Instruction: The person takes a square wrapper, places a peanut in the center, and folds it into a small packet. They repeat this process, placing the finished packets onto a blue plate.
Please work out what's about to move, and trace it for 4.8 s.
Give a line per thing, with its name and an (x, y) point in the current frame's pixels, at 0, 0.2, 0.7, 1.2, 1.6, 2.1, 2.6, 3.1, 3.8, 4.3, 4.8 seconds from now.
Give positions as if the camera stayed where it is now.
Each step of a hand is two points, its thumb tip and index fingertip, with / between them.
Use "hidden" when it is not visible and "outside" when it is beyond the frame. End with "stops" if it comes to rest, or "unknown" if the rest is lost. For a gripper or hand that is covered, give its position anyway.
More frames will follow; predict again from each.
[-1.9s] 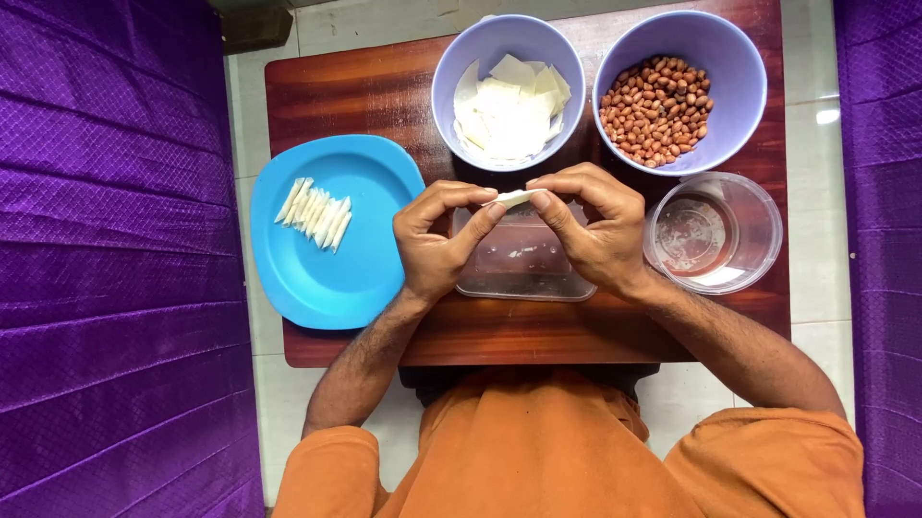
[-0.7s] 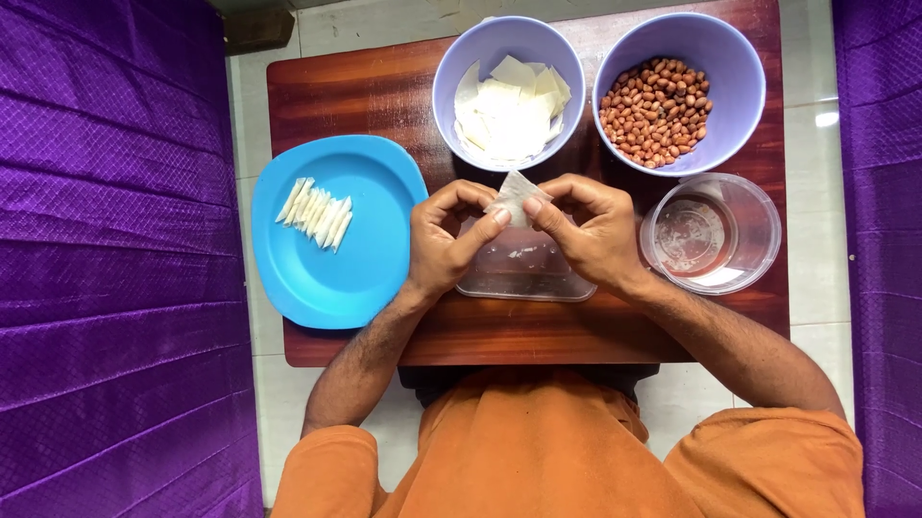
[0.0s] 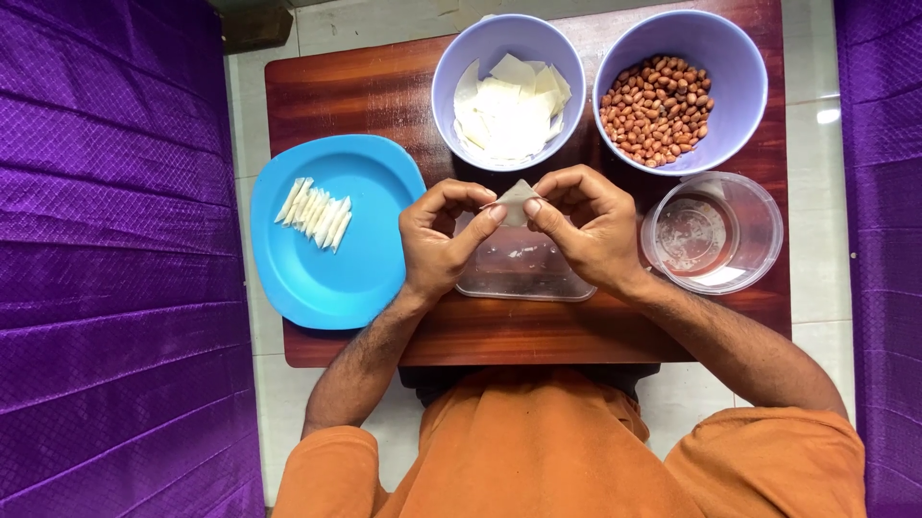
left hand: (502, 214)/(490, 200) (510, 218)/(492, 195) (512, 220)/(501, 202) (497, 209)/(495, 189) (498, 210)/(497, 194) (492, 206)/(487, 191) (499, 211)/(496, 200) (489, 206)/(483, 192) (497, 211)/(488, 188) (487, 208)/(474, 180) (508, 211)/(492, 173)
right hand: (532, 204)/(536, 194) (527, 209)/(532, 196) (528, 202)/(526, 198) (531, 201)/(526, 191) (530, 200)/(525, 192) (531, 204)/(533, 189) (525, 212)/(529, 198) (534, 203)/(534, 190) (522, 208)/(526, 177) (531, 193)/(522, 199) (516, 204)/(517, 227)

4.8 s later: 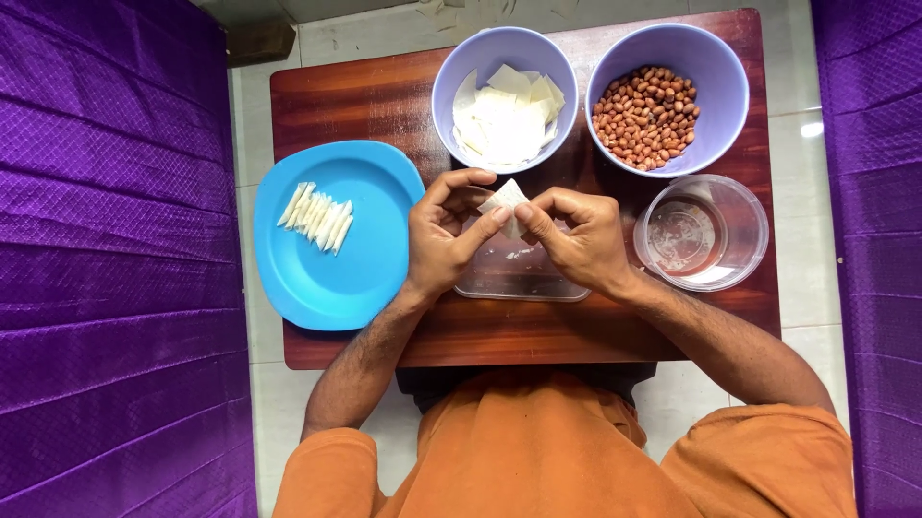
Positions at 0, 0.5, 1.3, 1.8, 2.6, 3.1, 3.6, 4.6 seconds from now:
square white pastry wrapper: (506, 204) (514, 208) (528, 259) (528, 249) (532, 237) stops
left hand: (508, 213)/(492, 176) (506, 220)/(509, 206) (517, 261)/(529, 236) (510, 259)/(507, 245) (575, 182)/(584, 166) (574, 124)/(584, 105) (594, 99)/(601, 85) (602, 81)/(612, 76)
right hand: (516, 205)/(517, 228) (517, 199)/(515, 205) (537, 253)/(533, 207) (536, 254)/(521, 212) (621, 138)/(587, 101) (663, 79)/(648, 64) (664, 87)/(649, 77) (639, 90)/(629, 81)

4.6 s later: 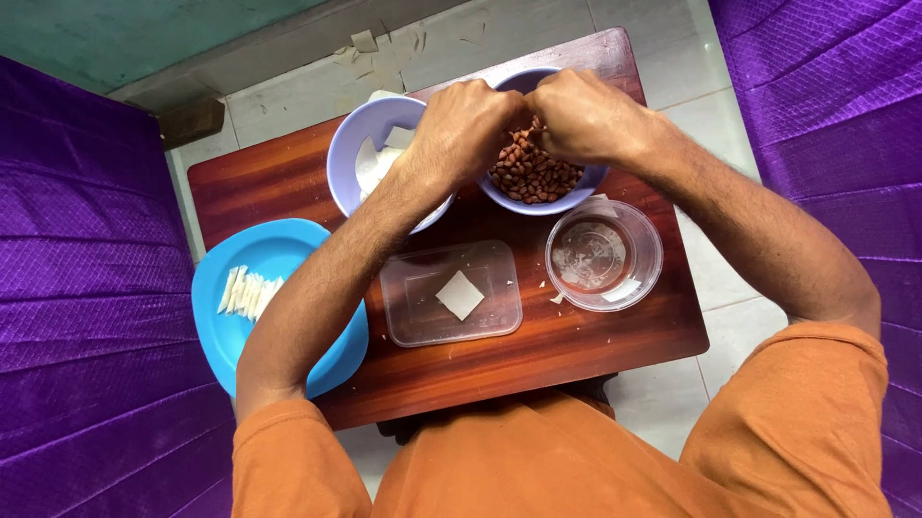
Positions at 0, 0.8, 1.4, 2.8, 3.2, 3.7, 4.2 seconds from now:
left hand: (507, 125)/(516, 118) (489, 129)/(491, 126) (497, 134)/(495, 127) (511, 147)/(502, 130) (508, 138)/(504, 122) (507, 130)/(504, 117) (499, 129)/(500, 115)
right hand: (548, 125)/(538, 116) (544, 121)/(539, 120) (548, 173)/(544, 163) (564, 145)/(557, 142) (570, 149)/(564, 143) (560, 168)/(558, 159) (544, 187)/(546, 170)

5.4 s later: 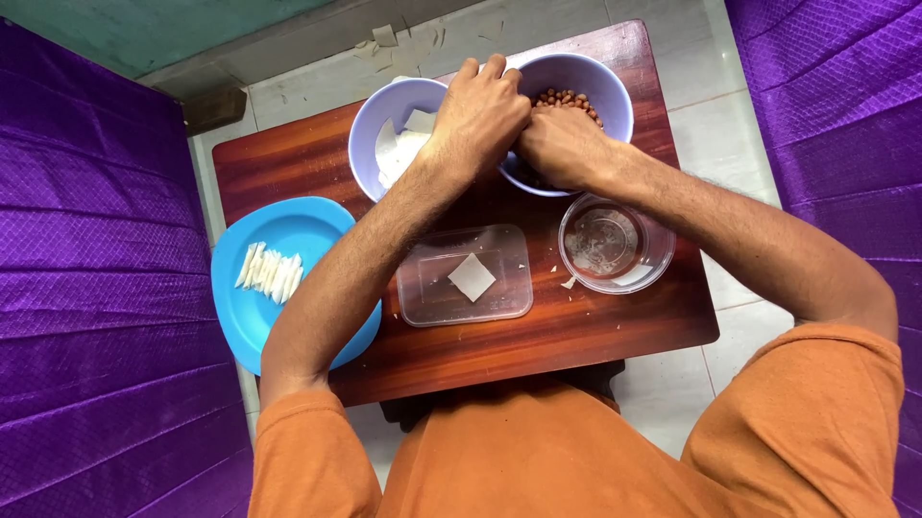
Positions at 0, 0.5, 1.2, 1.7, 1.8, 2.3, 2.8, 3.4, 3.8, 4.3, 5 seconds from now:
square white pastry wrapper: (471, 278) (471, 278) (469, 310) (465, 291) (464, 289) stops
reddish-brown peanut: hidden (519, 156) (475, 311) (483, 288) (481, 287) (469, 292) hidden hidden hidden hidden hidden
left hand: (506, 118)/(508, 104) (496, 173)/(495, 153) (472, 327)/(475, 309) (471, 303)/(464, 292) (471, 301)/(465, 293) (465, 293)/(462, 292) (468, 295)/(464, 296) (461, 295)/(463, 291) (464, 298)/(462, 297) stops
right hand: (523, 145)/(527, 151) (530, 162)/(522, 152) (489, 319)/(480, 313) (491, 296)/(483, 291) (492, 294)/(482, 290) (479, 294)/(473, 292) (482, 296)/(478, 292) stops

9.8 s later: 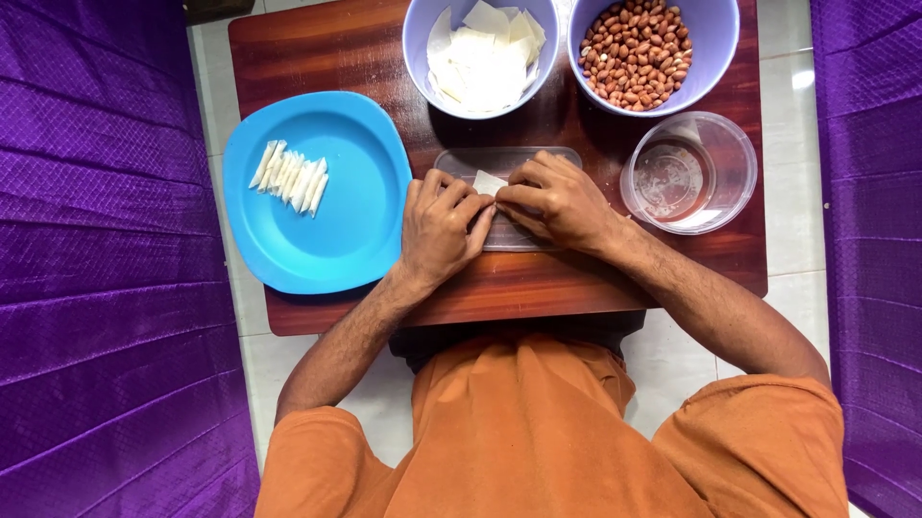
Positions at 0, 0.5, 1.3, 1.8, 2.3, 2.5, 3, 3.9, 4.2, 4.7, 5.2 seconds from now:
left hand: (490, 202)/(487, 201) (490, 203)/(485, 201) (487, 200)/(483, 202) (486, 201)/(483, 199) (486, 198)/(482, 199) (485, 200)/(482, 198) (485, 198)/(483, 197) (483, 192)/(482, 190) (485, 192)/(484, 189) (485, 191)/(485, 187) (486, 189)/(486, 181)

